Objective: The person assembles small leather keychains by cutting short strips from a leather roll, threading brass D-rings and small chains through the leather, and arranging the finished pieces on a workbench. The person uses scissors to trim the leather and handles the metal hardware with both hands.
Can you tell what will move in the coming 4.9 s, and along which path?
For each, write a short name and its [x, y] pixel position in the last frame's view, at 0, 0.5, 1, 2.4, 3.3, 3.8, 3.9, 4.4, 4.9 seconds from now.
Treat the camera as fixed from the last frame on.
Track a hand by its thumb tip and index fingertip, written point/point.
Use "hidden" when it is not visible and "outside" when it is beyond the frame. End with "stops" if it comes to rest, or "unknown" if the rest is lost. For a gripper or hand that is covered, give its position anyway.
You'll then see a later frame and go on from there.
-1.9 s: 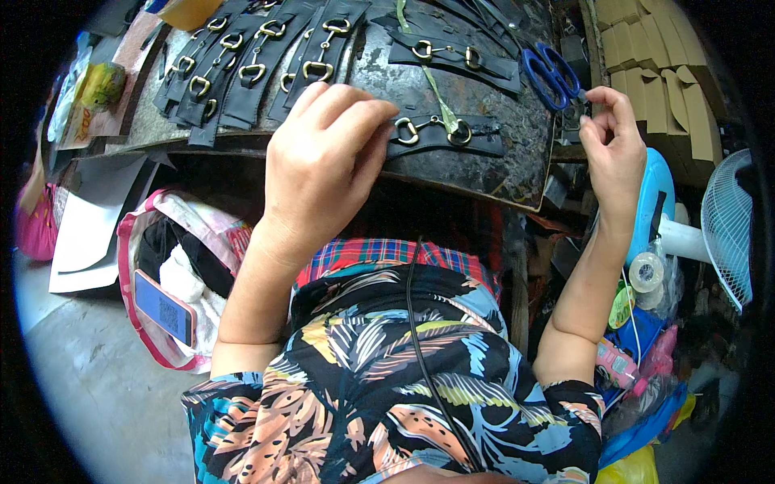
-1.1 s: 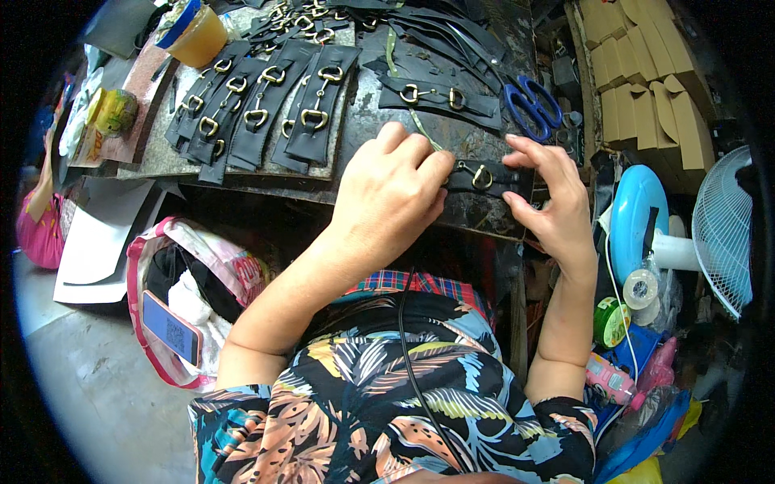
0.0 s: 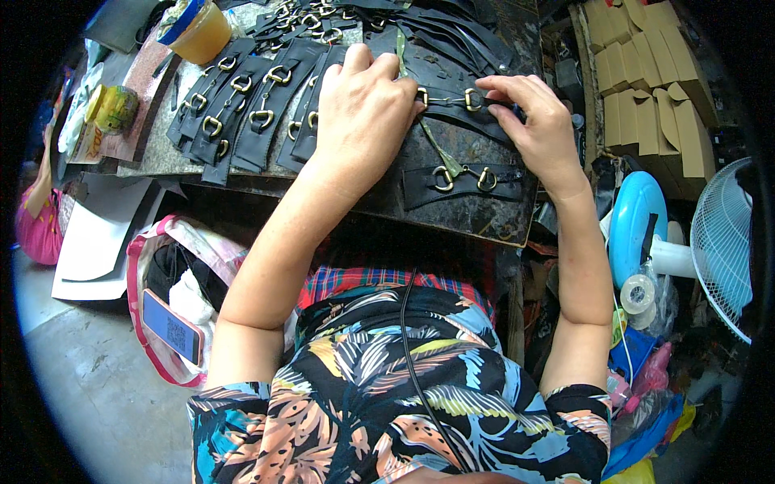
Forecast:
blue-handled scissors: [515, 92] [515, 92] [515, 92] [515, 92] [499, 230] [497, 231] [499, 227] [499, 230] [552, 159]
wide black leather strip: [448, 105] [444, 105] [444, 105] [436, 107] [438, 124] [443, 127] [441, 126] [440, 126] [428, 123]
brass D-ring buckle with leather tabs: [447, 98] [451, 104] [439, 91] [461, 137] [473, 129] stops
left hand: [408, 107]/[408, 89] [367, 92]/[380, 79] [409, 90]/[412, 79] [408, 99]/[408, 79] [427, 126]/[423, 92] [428, 123]/[425, 95] [430, 120]/[424, 90] [434, 116]/[429, 91] [414, 116]/[411, 88]
right hand: [495, 108]/[482, 81] [461, 94]/[451, 78] [445, 87]/[437, 74] [458, 140]/[442, 125] [510, 273]/[494, 265] [519, 274]/[493, 269] [521, 276]/[496, 265] [486, 272]/[496, 264] [543, 197]/[552, 203]

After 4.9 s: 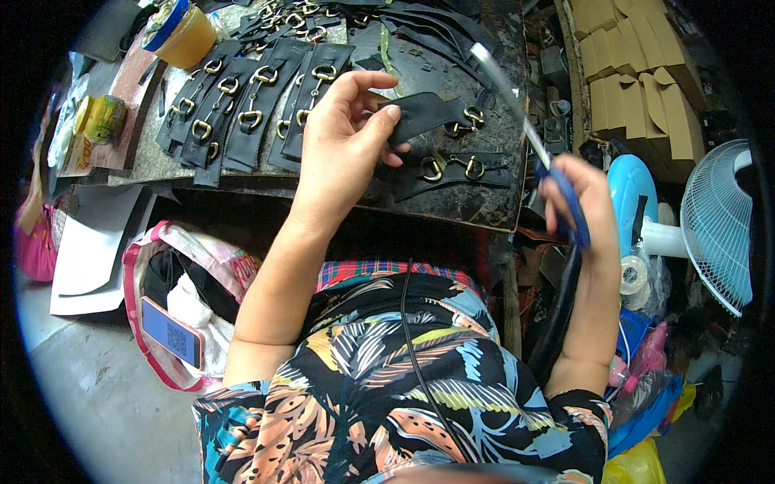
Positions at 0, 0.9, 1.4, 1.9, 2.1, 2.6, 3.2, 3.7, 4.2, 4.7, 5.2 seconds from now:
blue-handled scissors: [538, 145] [522, 166] [522, 170] [525, 169] [523, 172] [522, 177] [516, 173] [502, 79] [484, 55] stops
wide black leather strip: [414, 115] [447, 105] [431, 73] [429, 76] [430, 77] [432, 83] [428, 84] [422, 92] [422, 88] [422, 98] [423, 110]
brass D-ring buckle with leather tabs: [464, 122] [464, 122] [464, 122] [464, 122] [464, 122] [464, 122] [464, 122] [464, 122] [470, 125] [482, 94] [446, 99]
left hand: [400, 109]/[396, 82] [433, 112]/[434, 86] [437, 55]/[430, 58] [441, 54]/[439, 60] [443, 55]/[445, 64] [451, 53]/[457, 66] [446, 58]/[447, 65] [406, 82]/[413, 70] [410, 75]/[420, 65] [476, 104]/[472, 77] [403, 101]/[408, 81]
right hand: [530, 183]/[540, 188] [529, 190]/[518, 200] [529, 201]/[520, 204] [540, 210]/[518, 204] [518, 214]/[519, 202] [509, 221]/[520, 208] [508, 210]/[517, 207] [509, 92]/[523, 85] [474, 115]/[478, 98] [488, 89]/[480, 72] [483, 82]/[474, 69]

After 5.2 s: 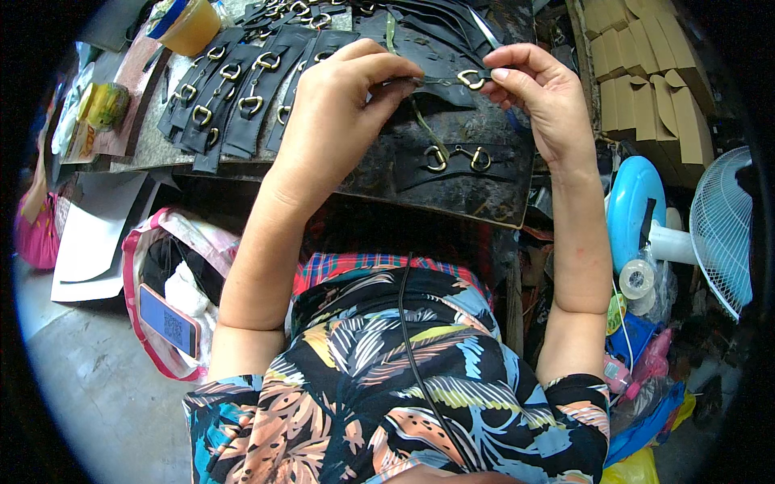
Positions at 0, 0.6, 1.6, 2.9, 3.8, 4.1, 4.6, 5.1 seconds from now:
wide black leather strip: [434, 98] [434, 98] [435, 109] [436, 122] [431, 118] [432, 113] stops
brass D-ring buckle with leather tabs: [451, 80] [421, 89] [430, 75] [432, 110] [426, 111] [427, 106] [431, 106] [442, 77]
left hand: [408, 88]/[413, 68] [379, 111]/[394, 100] [390, 138]/[373, 124] [385, 108]/[377, 105] [380, 116]/[373, 103] [381, 114]/[373, 100] [384, 105]/[388, 90] [427, 101]/[427, 81]
right hand: [492, 72]/[482, 59] [464, 88]/[462, 80] [442, 82]/[437, 72] [457, 120]/[445, 94] [479, 110]/[475, 90] [481, 122]/[481, 105] [443, 106]/[433, 79] [476, 59]/[471, 59]

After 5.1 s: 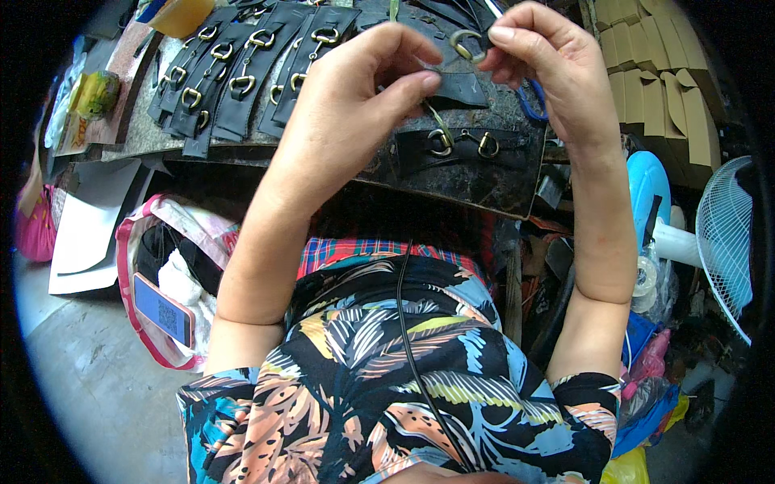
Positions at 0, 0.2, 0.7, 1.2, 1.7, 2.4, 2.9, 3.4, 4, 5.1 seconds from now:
wide black leather strip: [446, 91] [446, 91] [446, 91] [446, 91] [446, 91] [446, 91] [446, 91] [446, 91] [372, 104] [423, 89]
brass D-ring buckle with leather tabs: [451, 56] [431, 85] [427, 91] [458, 89] [443, 87] [440, 87] [425, 86] [425, 84] [402, 82] hidden
left hand: [433, 81]/[433, 60] [404, 87]/[405, 75] [389, 89]/[399, 75] [448, 99]/[433, 81] [434, 92]/[430, 73] [433, 91]/[429, 74] [381, 100]/[380, 97] [369, 97]/[376, 85] [347, 97]/[345, 87] [413, 94]/[411, 89]
right hand: [487, 40]/[482, 40] [475, 76]/[485, 77] [472, 89]/[487, 86] [476, 95]/[474, 80] [463, 92]/[454, 64] [477, 86]/[473, 68] [458, 92]/[462, 83] [468, 82]/[474, 68] [397, 93]/[395, 75] [445, 94]/[451, 91]

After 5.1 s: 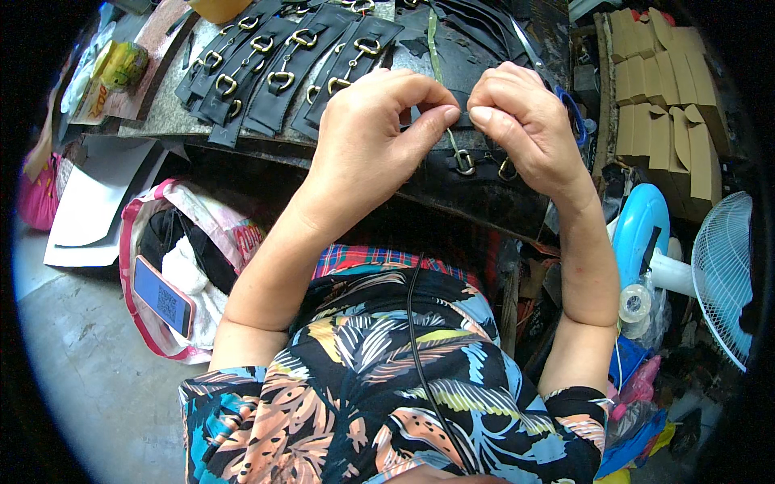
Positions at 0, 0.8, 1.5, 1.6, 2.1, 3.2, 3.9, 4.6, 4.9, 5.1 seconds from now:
wide black leather strip: [463, 111] [479, 108] [461, 106] [456, 107] [442, 132] [451, 151] [459, 173] [464, 168] [464, 167] [469, 178]
left hand: [446, 113]/[444, 108] [459, 100]/[460, 97] [435, 97]/[427, 92] [435, 95]/[427, 89] [400, 123]/[393, 97] [442, 148]/[444, 130] [448, 177]/[450, 161] [454, 171]/[449, 162] [455, 179]/[453, 164] [443, 161]/[466, 152]
right hand: [476, 117]/[480, 114] [489, 107]/[492, 109] [484, 107]/[485, 91] [478, 97]/[475, 76] [497, 55]/[483, 45] [553, 134]/[561, 123] [461, 176]/[470, 155] [463, 168]/[472, 156] [463, 163]/[475, 157] [471, 168]/[477, 164]

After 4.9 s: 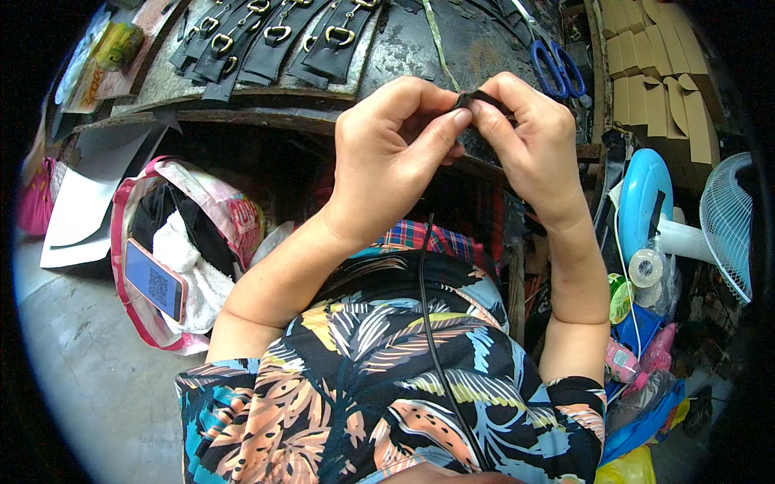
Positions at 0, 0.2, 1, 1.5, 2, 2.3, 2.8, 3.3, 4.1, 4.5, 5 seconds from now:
wide black leather strip: [470, 100] [476, 108] [463, 100] [483, 111] [477, 115] [484, 117] [477, 108] [469, 106] [476, 82] [463, 86] [482, 95]
brass D-ring buckle with leather tabs: hidden hidden hidden hidden hidden hidden hidden [493, 134] [512, 106] [517, 113] hidden
left hand: [461, 116]/[457, 104] [447, 94]/[470, 91] [452, 87]/[457, 91] [463, 101]/[467, 100] [458, 109]/[455, 99] [468, 109]/[467, 104] [455, 96]/[459, 98] [452, 81]/[456, 84] [464, 86]/[465, 67] [470, 96]/[467, 78] [464, 110]/[471, 95]
right hand: [467, 103]/[478, 99] [476, 105]/[481, 105] [475, 92]/[493, 89] [486, 111]/[482, 116] [477, 122]/[481, 119] [492, 116]/[478, 112] [484, 112]/[487, 119] [494, 94]/[477, 102] [480, 113]/[501, 93] [472, 111]/[490, 94] [476, 100]/[494, 99]

